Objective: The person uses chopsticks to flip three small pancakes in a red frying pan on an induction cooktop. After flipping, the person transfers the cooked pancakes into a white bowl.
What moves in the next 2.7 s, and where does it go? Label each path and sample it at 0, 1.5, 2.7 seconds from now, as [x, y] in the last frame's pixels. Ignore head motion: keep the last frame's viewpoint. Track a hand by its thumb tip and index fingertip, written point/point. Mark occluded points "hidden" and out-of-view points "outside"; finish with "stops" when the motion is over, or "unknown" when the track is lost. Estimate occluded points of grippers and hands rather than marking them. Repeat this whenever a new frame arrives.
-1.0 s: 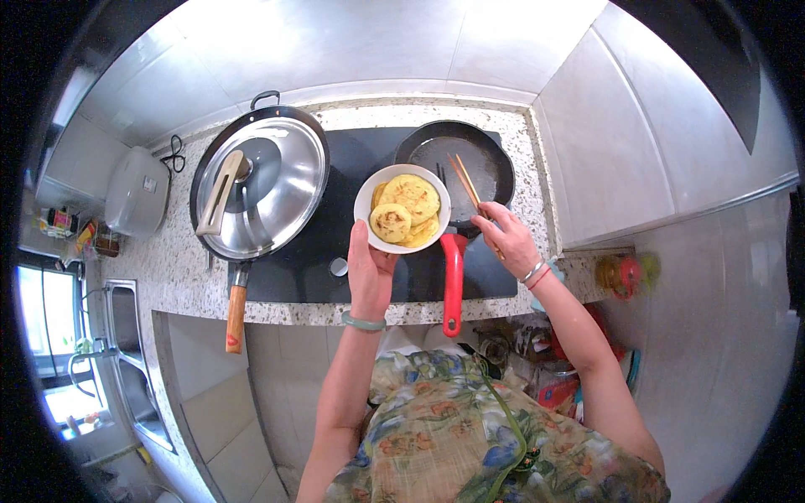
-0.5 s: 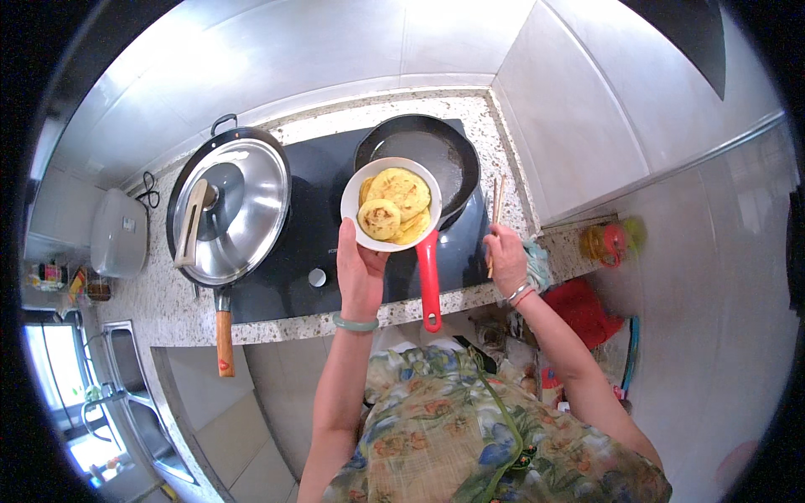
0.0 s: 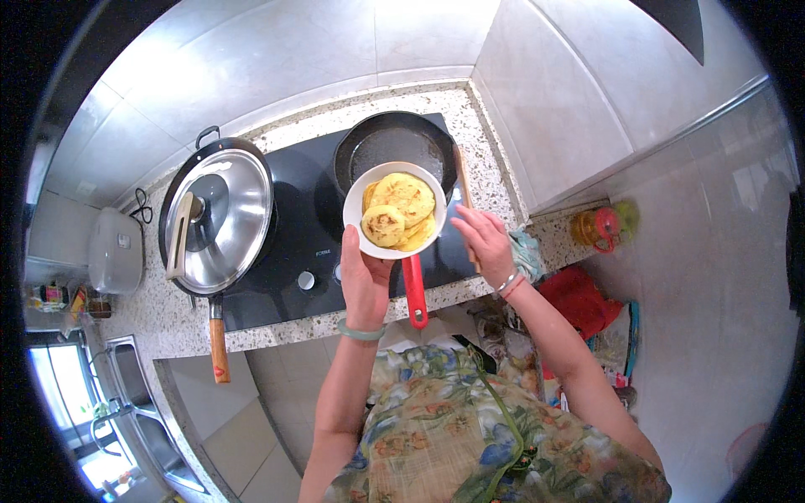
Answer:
white bowl of pancakes: [395, 210] [361, 211] [315, 243]
pair of wooden chopsticks: [467, 205] [420, 202] [404, 218]
left hand: [349, 229]/[365, 211] [315, 232]/[333, 212] [269, 286]/[290, 253]
right hand: [465, 239]/[456, 218] [443, 232]/[421, 213] [383, 188]/[335, 191]

